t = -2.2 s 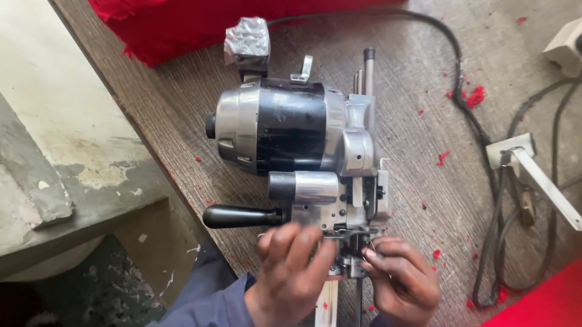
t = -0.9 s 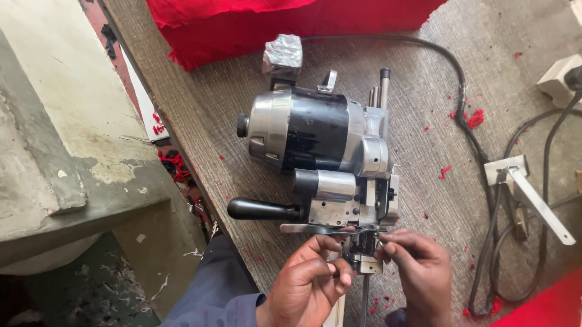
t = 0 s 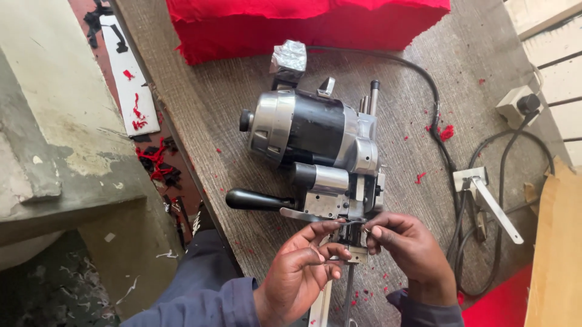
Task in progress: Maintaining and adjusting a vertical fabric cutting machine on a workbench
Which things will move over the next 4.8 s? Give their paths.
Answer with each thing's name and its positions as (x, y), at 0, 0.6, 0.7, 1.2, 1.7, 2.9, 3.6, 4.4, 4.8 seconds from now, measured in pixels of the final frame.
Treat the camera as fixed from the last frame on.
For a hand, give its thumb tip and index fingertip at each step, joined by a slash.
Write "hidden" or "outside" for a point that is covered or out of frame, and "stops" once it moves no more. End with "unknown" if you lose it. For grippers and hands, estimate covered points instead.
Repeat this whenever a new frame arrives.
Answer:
small wire torsion spring: (365, 227) (352, 224) (350, 225) (360, 224) (362, 232) (362, 229) hidden hidden hidden
curved metal machine lever: (318, 218) (313, 220) (314, 221) (313, 222) (315, 227) (315, 231) (313, 225) (307, 220) (311, 224)
left hand: (326, 259)/(339, 227) (313, 269)/(326, 235) (312, 269)/(327, 236) (308, 266)/(327, 235) (313, 265)/(329, 237) (312, 267)/(329, 241) (305, 273)/(325, 241) (303, 264)/(328, 229) (303, 258)/(306, 236)
right hand: (372, 230)/(365, 228) (356, 224)/(361, 228) (354, 224)/(360, 228) (376, 221)/(367, 220) (371, 241)/(370, 232) (372, 223)/(348, 212) (359, 219)/(345, 218) (348, 217)/(341, 219) (353, 217)/(346, 217)

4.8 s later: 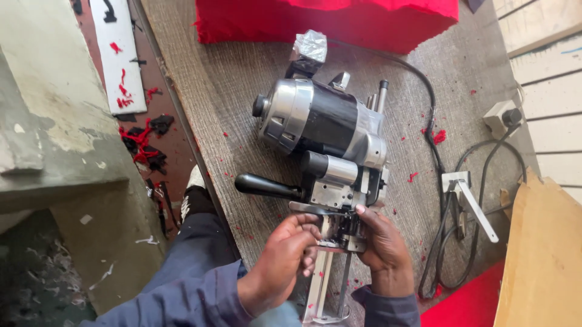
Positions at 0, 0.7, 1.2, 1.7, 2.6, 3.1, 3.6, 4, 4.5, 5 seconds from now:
small wire torsion spring: hidden (373, 221) (367, 220) (369, 222) (368, 222) (376, 224) (381, 229) (380, 230) (383, 232) (378, 229)
curved metal machine lever: (323, 211) (335, 218) (332, 218) (334, 219) (330, 218) (336, 225) (306, 218) (310, 216) (320, 223) (312, 217)
left hand: (314, 242)/(316, 222) (311, 212)/(314, 218) (306, 218)/(309, 220) (309, 217)/(307, 213) (304, 215)/(300, 210) (305, 220)/(299, 198) (368, 238)/(377, 222) (386, 233)/(380, 229) (389, 240)/(385, 235) (370, 234)/(372, 230)
right hand: (357, 208)/(350, 208) (396, 232)/(402, 214) (375, 231)/(370, 222) (373, 227)/(375, 226) (380, 231)/(366, 230) (393, 231)/(381, 225) (391, 236)/(384, 230) (386, 241)/(382, 233) (391, 245)/(386, 238) (385, 239)/(380, 242)

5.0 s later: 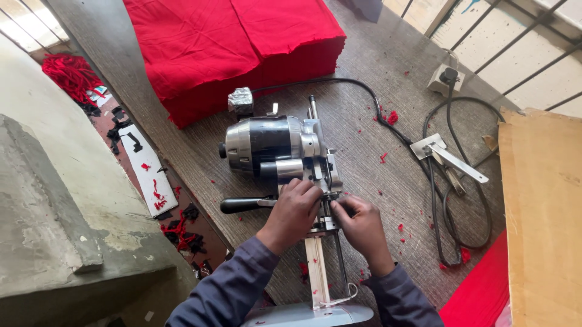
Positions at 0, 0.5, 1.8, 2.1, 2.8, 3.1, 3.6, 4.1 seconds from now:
small wire torsion spring: (332, 197) (324, 198) (324, 200) (324, 201) (320, 196) stops
curved metal machine lever: (268, 203) (262, 205) (263, 207) (260, 210) (253, 204) stops
left hand: (321, 201)/(319, 197) (311, 203)/(306, 206) (313, 210)/(309, 209) (310, 213)/(305, 212) (297, 206)/(293, 208) (296, 212)/(295, 209) (299, 212)/(301, 206) (301, 209)/(299, 211)
right hand: (334, 200)/(333, 205) (318, 200)/(321, 203) (322, 207)/(326, 211) (323, 205)/(323, 219) (316, 202)/(316, 214) (307, 208)/(311, 216) (314, 202)/(315, 212) (315, 203)/(315, 215)

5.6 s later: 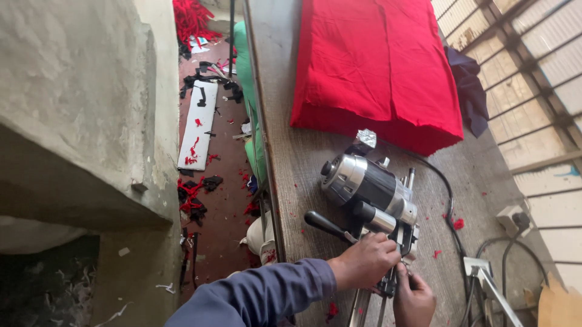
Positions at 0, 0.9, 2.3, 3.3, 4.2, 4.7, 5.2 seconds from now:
small wire torsion spring: (405, 263) (406, 264) (403, 263) (411, 277) (424, 302) (427, 312) (418, 306)
curved metal machine lever: (352, 238) (351, 238) (350, 238) (352, 237) (394, 262) stops
left hand: (393, 264)/(389, 263) (392, 264)/(388, 263) (388, 271)/(390, 263) (388, 261)/(393, 262) (425, 301)/(421, 282) (421, 318)/(414, 320) (421, 302)/(414, 306)
right hand: (401, 267)/(399, 272) (401, 264)/(400, 278) (395, 265)/(394, 279) (411, 275)/(406, 277) (428, 308)/(420, 298) (416, 315)/(418, 312) (417, 318)/(412, 309)

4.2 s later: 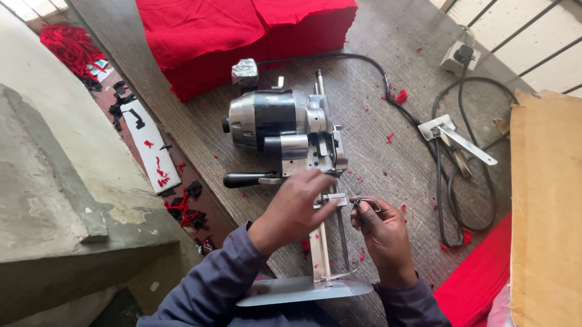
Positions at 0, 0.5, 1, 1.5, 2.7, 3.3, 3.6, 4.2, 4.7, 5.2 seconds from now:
small wire torsion spring: (357, 202) (350, 213) (340, 212) (346, 212) (352, 205) (343, 202) (343, 204) (341, 207) (331, 202) (331, 199)
curved metal machine lever: (275, 181) (275, 181) (275, 181) (275, 181) (304, 182) (305, 182) (307, 181) (294, 181) stops
left hand: (341, 204)/(333, 188) (342, 222)/(334, 230) (338, 208)/(333, 215) (343, 220)/(340, 222) (292, 185)/(289, 184) (284, 189)/(284, 193) (288, 189)/(287, 193) (317, 202)/(308, 210) stops
right hand: (361, 206)/(353, 200) (344, 220)/(347, 217) (346, 223)/(341, 217) (351, 219)/(343, 217) (354, 209)/(349, 217) (346, 206)/(340, 209) (344, 207)/(338, 211) (345, 207)/(334, 214) (336, 207)/(332, 202) (332, 208)/(330, 200)

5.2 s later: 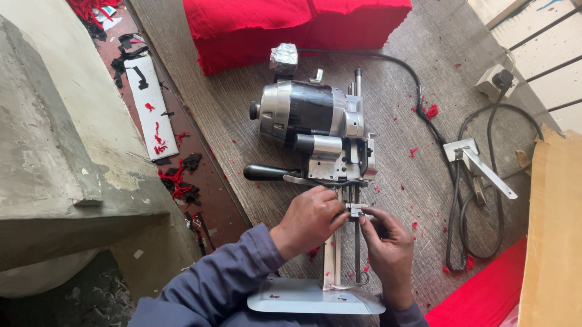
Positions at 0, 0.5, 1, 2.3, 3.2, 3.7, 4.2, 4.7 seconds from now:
small wire torsion spring: (362, 211) (372, 207) (369, 205) (364, 183) (363, 184) (359, 183) (358, 184) (359, 196)
left hand: (349, 213)/(335, 217) (316, 189)/(307, 189) (292, 189)/(300, 189) (317, 187)/(311, 183) (316, 190)/(310, 183) (319, 191)/(309, 186) (318, 187)/(309, 188) (317, 182)/(312, 181)
right hand: (361, 220)/(361, 211) (370, 214)/(372, 210) (367, 212)/(370, 206) (366, 187)/(367, 184) (361, 190)/(361, 186) (357, 185)/(359, 181) (359, 189)/(359, 186) (359, 196)/(359, 194)

